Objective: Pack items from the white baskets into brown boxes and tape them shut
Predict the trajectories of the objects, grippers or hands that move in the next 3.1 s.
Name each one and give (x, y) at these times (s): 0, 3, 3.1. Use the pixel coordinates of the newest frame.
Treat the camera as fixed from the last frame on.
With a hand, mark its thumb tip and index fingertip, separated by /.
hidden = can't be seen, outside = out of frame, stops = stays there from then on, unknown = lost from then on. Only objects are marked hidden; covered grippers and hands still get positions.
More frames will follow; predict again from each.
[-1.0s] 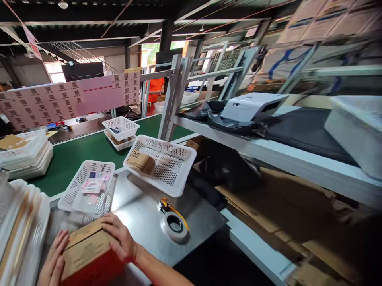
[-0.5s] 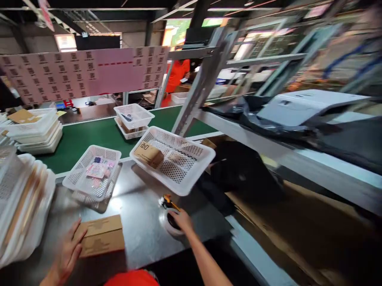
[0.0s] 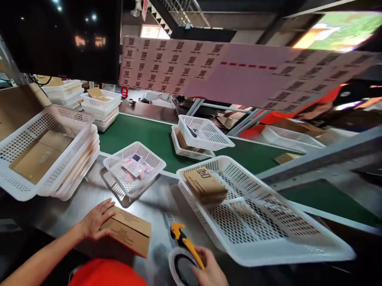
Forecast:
small brown cardboard box: (127, 232) (123, 238) (124, 239)
yellow tape dispenser with clear tape: (184, 256) (173, 259) (206, 283)
left hand: (109, 233)/(116, 213) (108, 206)/(108, 219) (108, 207)/(108, 220)
right hand: (193, 262)/(191, 249) (191, 282)/(170, 263) outside

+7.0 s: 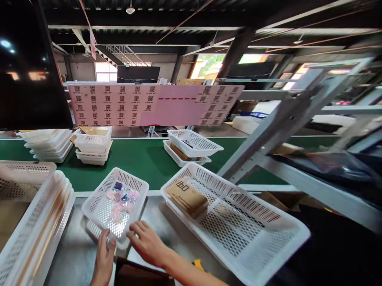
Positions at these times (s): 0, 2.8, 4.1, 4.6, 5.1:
small brown cardboard box: (143, 276) (146, 275) outside outside outside
yellow tape dispenser with clear tape: (199, 266) (199, 266) (199, 266) (199, 266) outside
bunch of pink and purple packets: (122, 200) (126, 213) outside outside hidden
right hand: (131, 241)/(126, 234) (132, 279)/(131, 280) unknown

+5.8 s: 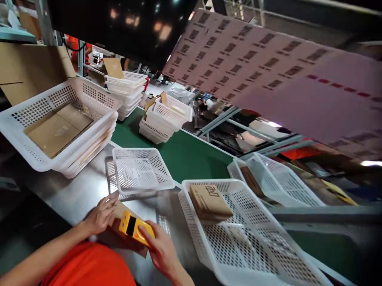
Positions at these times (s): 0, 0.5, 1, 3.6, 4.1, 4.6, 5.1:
small brown cardboard box: (122, 226) (116, 226) (119, 213) stops
yellow tape dispenser with clear tape: (137, 229) (137, 232) (135, 230) hidden hidden (203, 282) (203, 282)
white printed label: (133, 174) (133, 174) (133, 174) (134, 167) (132, 182) (129, 203) (119, 235)
left hand: (111, 214)/(120, 209) (122, 211)/(122, 221) (99, 195)/(98, 201) unknown
right hand: (149, 238)/(136, 225) (149, 248)/(137, 228) (145, 246)/(134, 226) (140, 171)/(136, 166) unknown

